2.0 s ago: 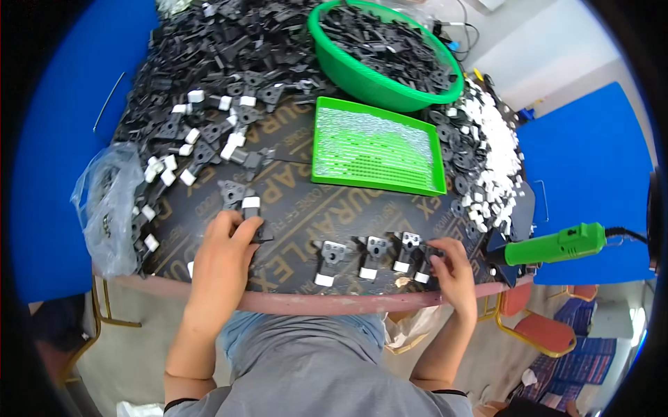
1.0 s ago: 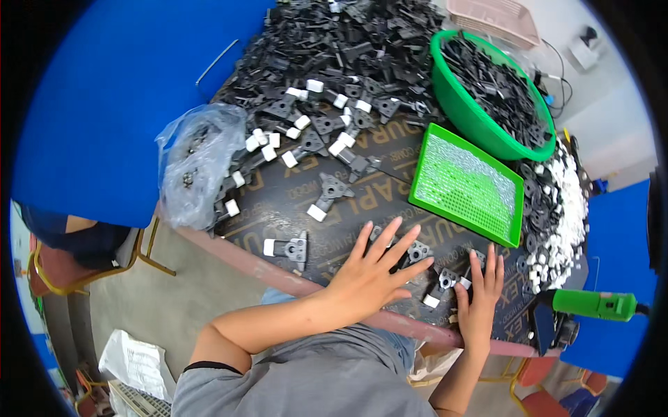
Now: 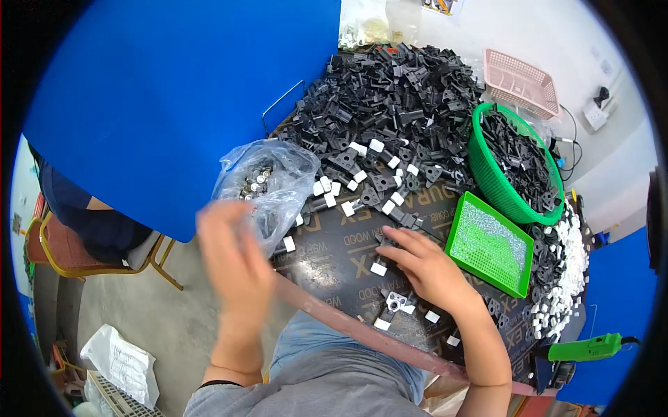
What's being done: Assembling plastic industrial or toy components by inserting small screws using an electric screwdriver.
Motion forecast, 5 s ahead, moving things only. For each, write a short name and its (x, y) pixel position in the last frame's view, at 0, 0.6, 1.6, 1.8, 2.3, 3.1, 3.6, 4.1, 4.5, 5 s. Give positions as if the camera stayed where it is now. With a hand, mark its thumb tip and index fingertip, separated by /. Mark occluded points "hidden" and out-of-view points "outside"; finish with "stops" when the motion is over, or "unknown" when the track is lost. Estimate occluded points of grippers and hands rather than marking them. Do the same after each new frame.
black bracket with white cap: (403, 217) (403, 217) (461, 301) (446, 332) (458, 326) stops
clear plastic bag of metal inserts: (263, 190) (247, 190) (223, 183) (225, 180) (260, 192) stops
handful of small metal inserts: hidden hidden hidden hidden hidden (427, 354) (427, 349) (440, 341) (430, 333) (439, 340)
left hand: (250, 224)/(247, 209) (248, 186)/(249, 179) (212, 169)/(221, 161) (206, 162)/(215, 154) (282, 289)/(278, 276) (425, 348)/(428, 350) (425, 338)/(429, 342) (433, 335)/(437, 335) (424, 325)/(427, 327) (430, 332)/(434, 331)
right hand: (403, 269)/(384, 254) (493, 252)/(492, 242) (470, 303)/(470, 290) (445, 332)/(448, 318) (429, 311)/(440, 288) (473, 325)/(479, 311) (475, 348)/(489, 341) (442, 359)/(462, 344) (458, 330)/(465, 312) (441, 347)/(454, 334)

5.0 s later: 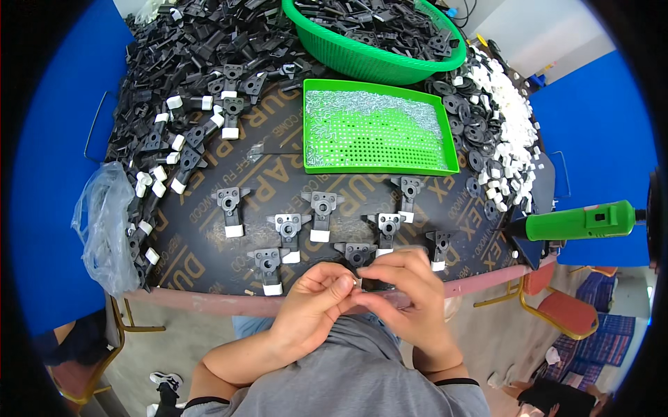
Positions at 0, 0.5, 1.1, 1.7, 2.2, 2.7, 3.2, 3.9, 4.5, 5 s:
handful of small metal inserts: (356, 281) (360, 279) (385, 281) (382, 272) (351, 273) (366, 281) (383, 310) (366, 295) (365, 308) (339, 302)
left hand: (338, 278)/(344, 273) (354, 275)/(370, 264) (376, 274)/(393, 267) (369, 265)/(375, 266) (347, 272)/(362, 264) (348, 276)/(371, 268) (374, 305)/(391, 301) (358, 294)/(365, 287) (357, 306)/(368, 299) (330, 288)/(335, 287)
right hand: (362, 291)/(366, 272) (451, 254)/(452, 253) (438, 263)/(444, 251) (387, 278)/(390, 270) (414, 192)/(422, 192) (374, 286)/(372, 262) (391, 323)/(391, 309) (400, 248)/(409, 235) (363, 326)/(366, 317) (364, 257)/(364, 250)

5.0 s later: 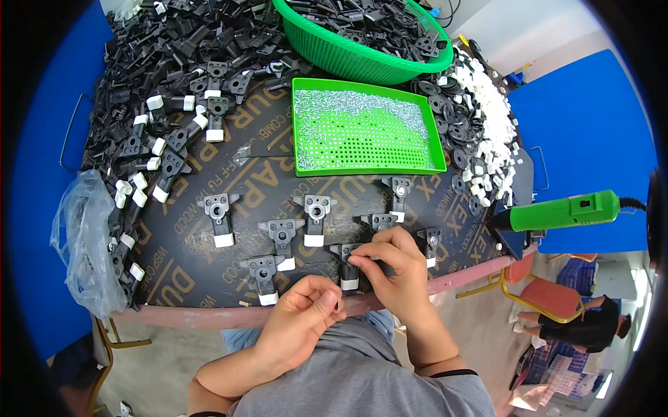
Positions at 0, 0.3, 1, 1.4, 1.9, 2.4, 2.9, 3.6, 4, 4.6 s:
handful of small metal inserts: (338, 305) (332, 301) (344, 294) (314, 303) (317, 320) (304, 312) (308, 301) (294, 313) (283, 314) (261, 316)
left hand: (329, 292)/(333, 291) (323, 284)/(331, 294) (334, 289)/(345, 290) (311, 282)/(321, 278) (318, 300)/(329, 297) (308, 310)/(316, 303) (293, 296)/(311, 284) (283, 316)/(295, 301) (271, 316)/(284, 302) (258, 309)/(274, 285)
right hand: (357, 258)/(358, 251) (393, 241)/(398, 229) (349, 297)/(348, 284) (337, 257)/(337, 248) (325, 205)/(327, 197) (295, 234)/(279, 216) (309, 312)/(299, 291) (300, 309)/(287, 288) (290, 226)/(284, 205) (256, 236)/(252, 224)

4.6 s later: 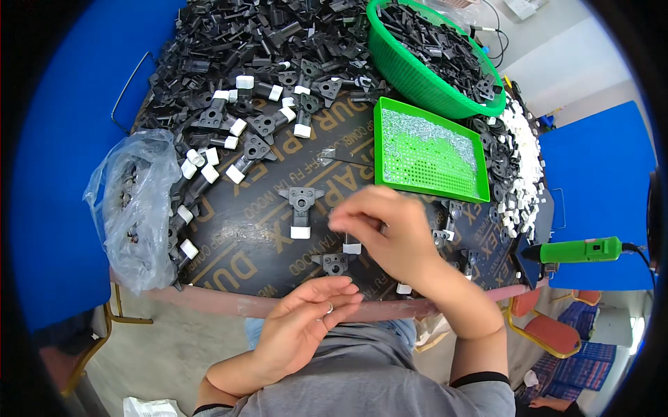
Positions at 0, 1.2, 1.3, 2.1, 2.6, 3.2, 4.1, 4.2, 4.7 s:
stack of black plastic discs: hidden hidden hidden hidden hidden (483, 151) (523, 300) (510, 295) (465, 291)
left hand: (327, 301)/(347, 280) (201, 303)/(200, 267) (162, 299)/(149, 268) (154, 281)/(158, 272) (269, 252)/(281, 248) (302, 255)/(315, 252) (467, 280)/(477, 288) (465, 270)/(475, 277) (463, 254)/(481, 265)
right hand: (337, 233)/(336, 221) (356, 293)/(361, 283) (357, 294)/(363, 285) (337, 272)/(334, 266) (566, 230)/(572, 222) (483, 163)/(482, 140) (525, 301)/(542, 290) (502, 296)/(521, 286) (462, 303)/(467, 288)

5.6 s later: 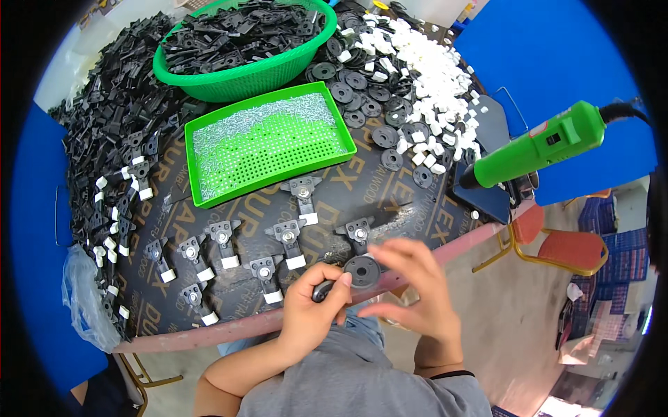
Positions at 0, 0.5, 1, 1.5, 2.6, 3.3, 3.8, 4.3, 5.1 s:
stack of black plastic discs: (332, 290) (349, 310) (337, 304) (325, 298) hidden hidden (316, 299) (312, 309) (314, 307)
black plastic disc: (362, 272) (364, 235) (364, 232) (367, 233) (368, 231) (365, 234) (359, 232) stops
black plastic disc: hidden hidden hidden hidden hidden hidden hidden (316, 293) (312, 268)
left hand: (349, 278)/(350, 285) (355, 302)/(368, 287) (343, 293)/(355, 274) (319, 282)/(338, 263) unknown
right hand: (369, 297)/(373, 257) (373, 258)/(369, 220) (373, 252)/(365, 221) (377, 251)/(368, 220) (379, 249)/(374, 211) (372, 254)/(368, 217) (337, 316)/(327, 278) (340, 306)/(333, 285) (334, 263)/(343, 263)

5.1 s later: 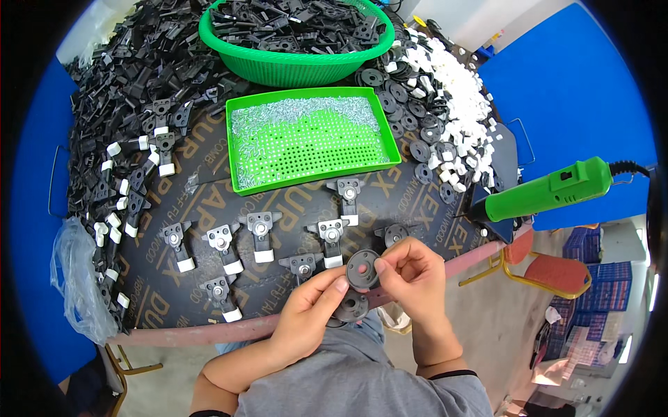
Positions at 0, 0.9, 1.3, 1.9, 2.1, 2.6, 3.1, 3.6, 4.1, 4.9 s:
stack of black plastic discs: (349, 306) (350, 314) (354, 317) (353, 316) (338, 302) (327, 316) (343, 338) (351, 331) (346, 327) (339, 324)
black plastic disc: (363, 269) (367, 197) (354, 192) stops
black plastic disc: hidden hidden hidden (369, 318) (359, 300) (372, 296) (370, 316) (337, 235) stops
left hand: (343, 283)/(357, 268) (361, 300)/(374, 284) (354, 313)/(372, 290) (357, 319)/(365, 291) (349, 310)/(347, 279) (344, 304)/(345, 279) (350, 300)/(371, 312) (362, 329)/(377, 312) (361, 324)/(373, 308) (347, 324)/(356, 298)
right hand: (376, 265)/(385, 266) (370, 222)/(372, 193) (359, 210)/(358, 186) (360, 214)/(361, 183) (380, 234)/(383, 215) (381, 309)/(394, 302) (377, 310)/(377, 300) (341, 223)/(338, 215) (405, 369)/(408, 352) outside

